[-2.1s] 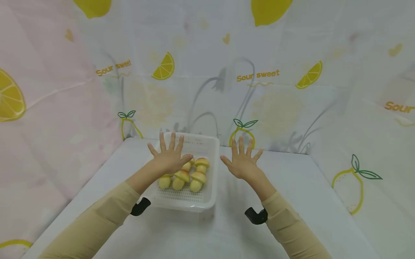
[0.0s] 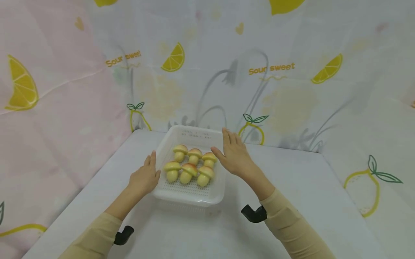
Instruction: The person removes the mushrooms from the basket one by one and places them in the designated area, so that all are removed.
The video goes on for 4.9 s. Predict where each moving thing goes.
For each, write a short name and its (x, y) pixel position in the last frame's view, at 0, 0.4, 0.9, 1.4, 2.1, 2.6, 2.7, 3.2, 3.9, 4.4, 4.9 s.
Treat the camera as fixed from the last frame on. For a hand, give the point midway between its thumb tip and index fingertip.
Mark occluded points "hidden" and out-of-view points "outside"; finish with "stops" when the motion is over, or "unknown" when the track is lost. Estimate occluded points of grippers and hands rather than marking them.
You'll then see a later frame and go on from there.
yellow toy mushroom with red cap: (205, 176) (205, 176) (205, 176) (205, 176) (205, 176) (205, 176) (205, 176) (205, 176) (202, 176) (203, 175) (199, 166)
right hand: (215, 137) (208, 134) (191, 133) (187, 135) (188, 144) (194, 156) (195, 157) (199, 164) (197, 172) (197, 169) (191, 162)

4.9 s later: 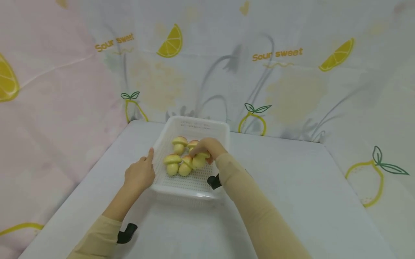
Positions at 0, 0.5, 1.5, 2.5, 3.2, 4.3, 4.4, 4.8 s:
yellow toy mushroom with red cap: (200, 159) (199, 140) (213, 117) (239, 118) (255, 127) (251, 147) (250, 148) (245, 157)
right hand: (192, 155) (194, 137) (205, 117) (229, 118) (246, 127) (241, 149) (240, 150) (237, 156)

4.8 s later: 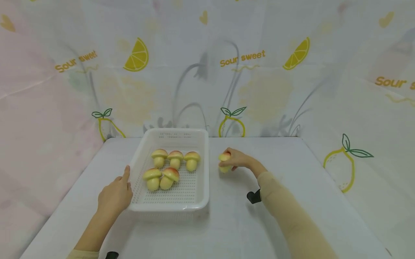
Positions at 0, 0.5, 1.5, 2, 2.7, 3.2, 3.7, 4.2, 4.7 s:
right hand: (218, 161) (218, 161) (216, 159) (219, 157) (222, 143) (208, 133) (188, 130) (170, 131) (162, 137)

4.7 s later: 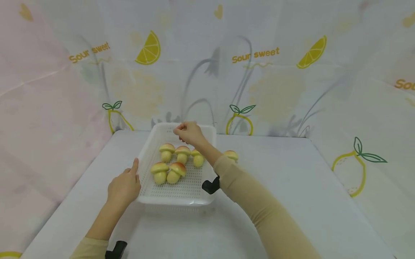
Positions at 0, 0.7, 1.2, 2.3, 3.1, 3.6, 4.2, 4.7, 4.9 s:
yellow toy mushroom with red cap: (176, 173) (176, 173) (176, 173) (177, 172) (182, 146) (182, 139) (189, 135) (195, 134) (201, 134)
right hand: (171, 132) (167, 149) (166, 166) (169, 170) (171, 147) (170, 138) (177, 132) (184, 133) (189, 134)

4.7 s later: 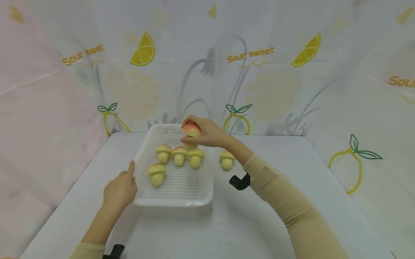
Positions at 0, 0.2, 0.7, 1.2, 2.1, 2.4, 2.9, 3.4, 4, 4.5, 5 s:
yellow toy mushroom with red cap: (191, 135) (197, 135) (210, 135) (220, 137) (238, 145) (243, 151) (248, 158) (246, 161) stops
right hand: (179, 134) (184, 135) (197, 135) (208, 136) (226, 145) (232, 151) (238, 158) stops

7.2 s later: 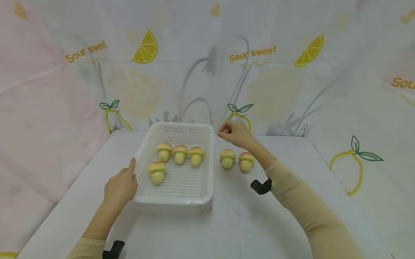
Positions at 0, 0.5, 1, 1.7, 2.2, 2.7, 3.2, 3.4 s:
right hand: (216, 134) (194, 131) (169, 132) (155, 140) (147, 154) (149, 166) (149, 171) (148, 173)

